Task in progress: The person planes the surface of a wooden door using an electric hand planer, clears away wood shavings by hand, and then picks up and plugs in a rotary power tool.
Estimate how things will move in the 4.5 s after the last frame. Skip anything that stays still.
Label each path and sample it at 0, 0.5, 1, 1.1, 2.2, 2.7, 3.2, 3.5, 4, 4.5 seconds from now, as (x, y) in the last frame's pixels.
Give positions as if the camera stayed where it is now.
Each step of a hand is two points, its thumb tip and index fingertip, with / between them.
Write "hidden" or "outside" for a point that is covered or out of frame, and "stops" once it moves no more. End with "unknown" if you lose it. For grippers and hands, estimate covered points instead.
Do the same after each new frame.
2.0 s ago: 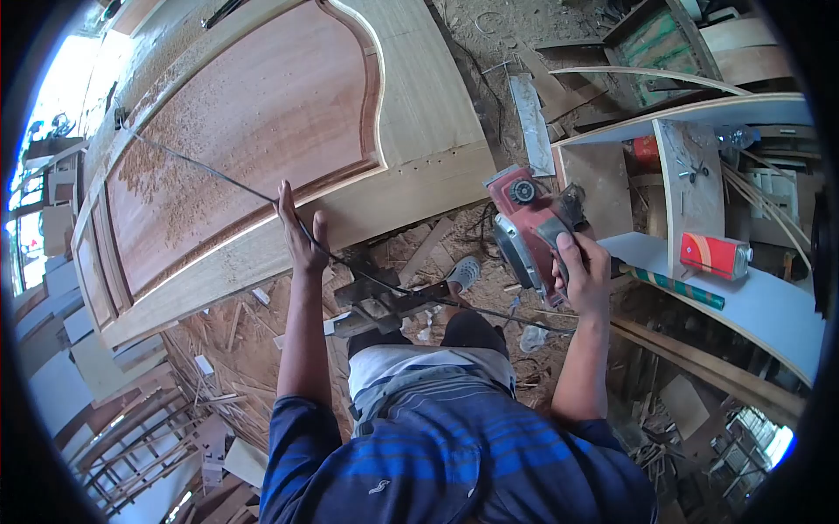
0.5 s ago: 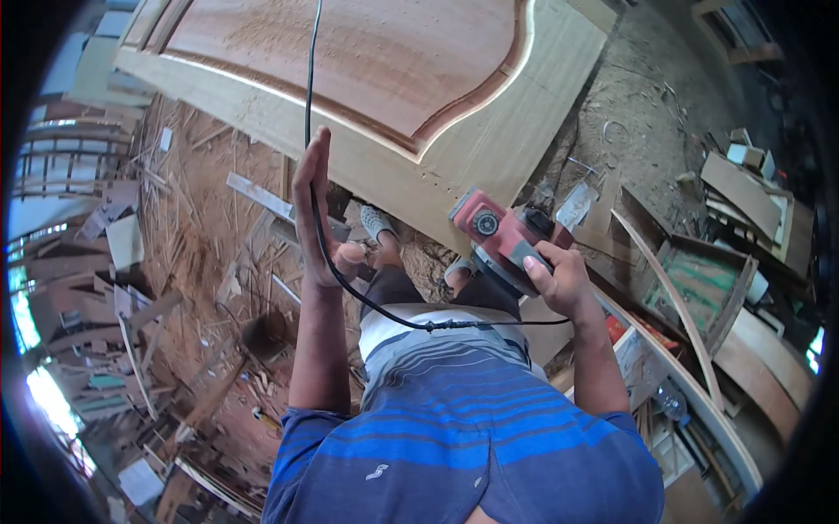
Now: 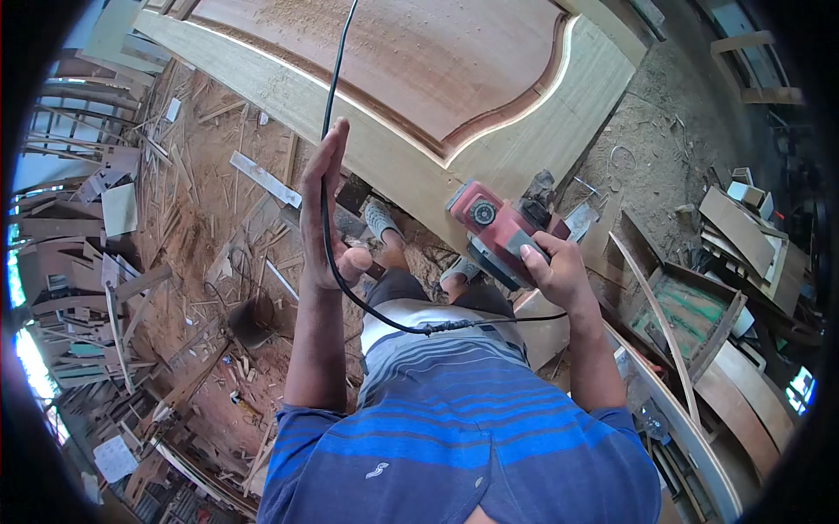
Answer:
red electric hand planer: (503, 233) (466, 205) (368, 155) (343, 141) (577, 285) (546, 284) (502, 243) (465, 232) (393, 179) (521, 243)
black power cord: (324, 210) (281, 202) (225, 198) (213, 199) (418, 203) (381, 211) (338, 240) (304, 248) (313, 245) (328, 240)
left hand: (373, 274)/(327, 131) (327, 280)/(293, 132) (255, 280)/(238, 128) (246, 282)/(223, 133) (459, 226)/(417, 149) (423, 258)/(377, 156) (382, 317)/(343, 162) (342, 321)/(310, 156) (317, 318)/(319, 155) (357, 314)/(328, 160)
right hand: (523, 250)/(526, 252) (483, 220)/(488, 227) (371, 150)/(396, 167) (340, 128)/(364, 141) (599, 303)/(587, 316) (562, 309)/(562, 307) (525, 256)/(534, 254) (481, 244)/(494, 241) (375, 182)/(396, 187) (542, 257)/(541, 252)

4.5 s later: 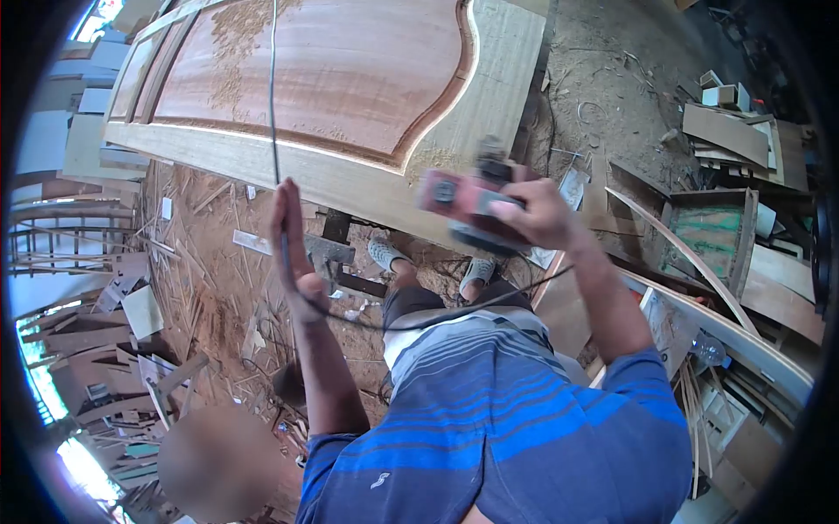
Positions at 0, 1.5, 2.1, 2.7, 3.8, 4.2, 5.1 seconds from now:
red electric hand planer: (475, 207) (435, 209) (334, 193) (248, 167) (162, 148) (148, 145) (120, 143)
black power cord: (285, 242) (258, 260) (174, 288) (168, 236) (137, 209) (144, 195) (126, 198)
left hand: (314, 290)/(276, 188) (321, 312)/(248, 210) (213, 333)/(166, 242) (205, 348)/(171, 237) (143, 252)/(134, 231) (152, 230)/(143, 215) (136, 224)/(129, 217)
right hand: (494, 210)/(501, 210) (447, 210)/(465, 211) (330, 180)/(350, 183) (238, 141)/(257, 155) (145, 132)/(156, 137) (129, 133)/(141, 138) (118, 144)/(125, 135)

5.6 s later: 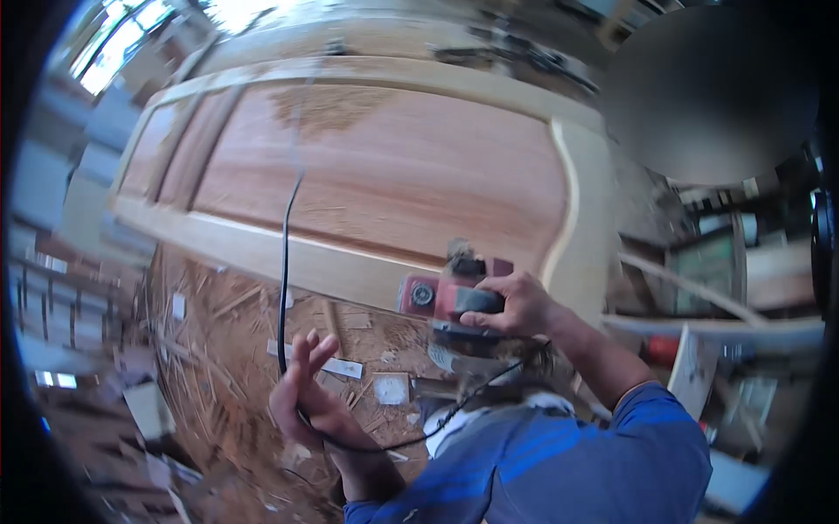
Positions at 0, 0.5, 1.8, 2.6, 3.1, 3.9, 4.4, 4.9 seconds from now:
red electric hand planer: (456, 301) (640, 340) (583, 284) (596, 238) (592, 318) (601, 221) (607, 229) (614, 314)
black power cord: (282, 354) (545, 297) (496, 245) (492, 254) stops
left hand: (318, 434)/(280, 355) (563, 304)/(545, 273) (515, 274)/(489, 235) (516, 276)/(488, 237) (519, 274)/(491, 237) (524, 275)/(495, 237) (519, 273)/(493, 238) (516, 262)/(494, 233)
right hand: (469, 322)/(477, 299) (642, 352)/(643, 347) (582, 295)/(586, 296) (607, 216)/(605, 237) (597, 331)/(597, 332) (613, 194)/(610, 211) (616, 203)/(614, 222) (621, 318)/(620, 318)

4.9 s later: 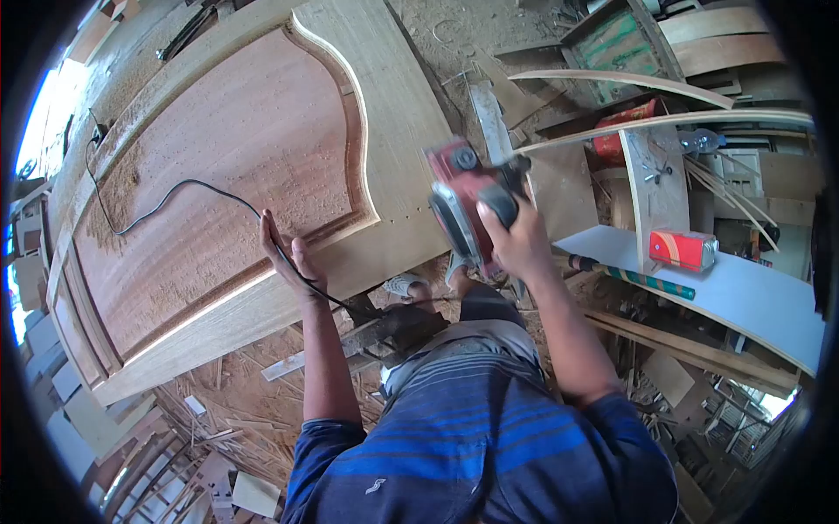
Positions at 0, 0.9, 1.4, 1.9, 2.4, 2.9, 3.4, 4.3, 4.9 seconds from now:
red electric hand planer: (472, 206) (414, 87) (383, 21) outside (402, 11) (490, 204) (428, 136) outside outside
black power cord: (273, 238) (294, 213) (294, 217) (297, 219) (292, 220) (289, 224) (287, 215) (289, 232) (283, 249)
left hand: (294, 236)/(262, 215) (328, 188)/(276, 180) (328, 191)/(275, 181) (330, 185)/(275, 180) (315, 192)/(270, 186) (305, 209)/(265, 197) (306, 205)/(264, 196) (314, 188)/(263, 194) (304, 195)/(257, 210)
right hand: (484, 208)/(489, 201) (417, 73)/(432, 83) outside/(390, 9) outside outside/(422, 7) (507, 216)/(513, 209) (430, 121)/(449, 123) outside outside

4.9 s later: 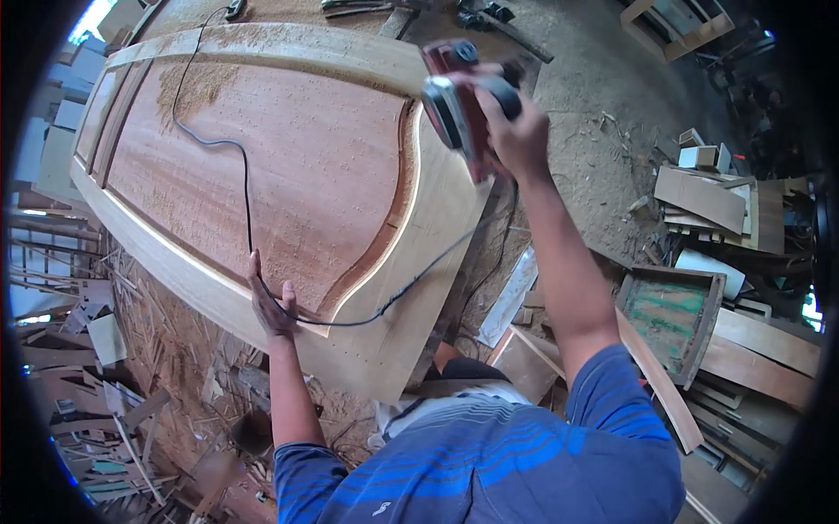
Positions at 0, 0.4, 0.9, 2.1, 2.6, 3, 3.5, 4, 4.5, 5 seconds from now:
red electric hand planer: (468, 107) (553, 252) (583, 266) (569, 55) outside (525, 9) (477, 57) (454, 100) (447, 159) (421, 248)
black power cord: (258, 278) (273, 274) (326, 270) (436, 121) (484, 60) (361, 45) stops
left hand: (289, 281)/(252, 255) (291, 279)/(254, 253) (364, 290)/(329, 270) (492, 126)/(459, 97) (523, 61)/(491, 37) (499, 134)/(466, 153) (475, 210)/(486, 214) (483, 204)/(486, 206) (483, 206)/(477, 205) (477, 210)/(467, 211)
right hand: (482, 94)/(487, 96) (572, 253)/(573, 264) (602, 270)/(600, 274) (588, 54)/(586, 55) outside outside/(528, 2) (481, 35)/(473, 39) (460, 72)/(454, 65) (457, 138)/(444, 131) (414, 253)/(402, 237)

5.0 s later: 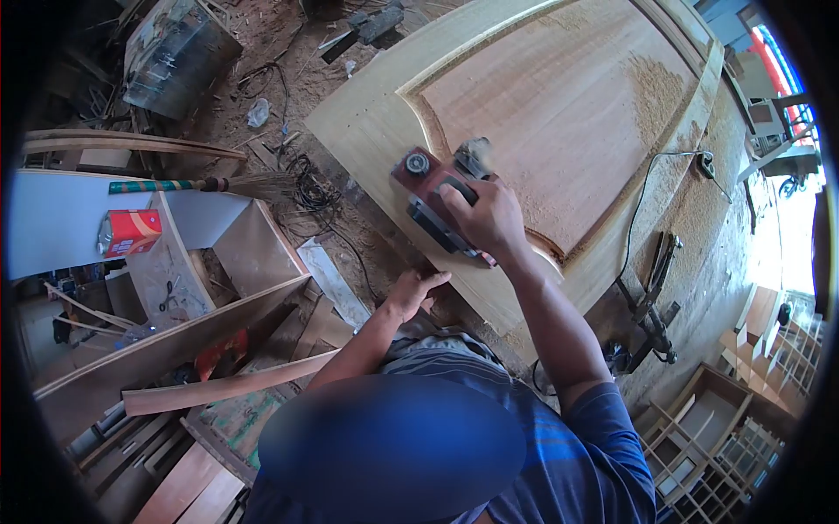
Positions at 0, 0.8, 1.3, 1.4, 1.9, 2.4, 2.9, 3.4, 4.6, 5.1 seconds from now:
red electric hand planer: (446, 199) (420, 125) (607, 344) (604, 352) (571, 324) (515, 283) (484, 226) (642, 352) (540, 290) (466, 222)
left hand: (445, 274)/(446, 268) (448, 272)/(410, 241) (455, 273)/(417, 211) (454, 272)/(418, 211) (455, 273)/(418, 210) (437, 268)/(408, 209) (412, 249)/(379, 215) (543, 319)/(550, 280) (432, 233)/(403, 192) (403, 235)/(376, 201)
right hand: (446, 189)/(460, 190) (436, 100)/(438, 122) (618, 358)/(617, 356) (617, 367)/(616, 366) (577, 342)/(579, 334) (518, 292)/(518, 266) (487, 232)/(498, 216) (648, 368)/(648, 357) (549, 309)/(547, 290) (469, 228)/(475, 217)

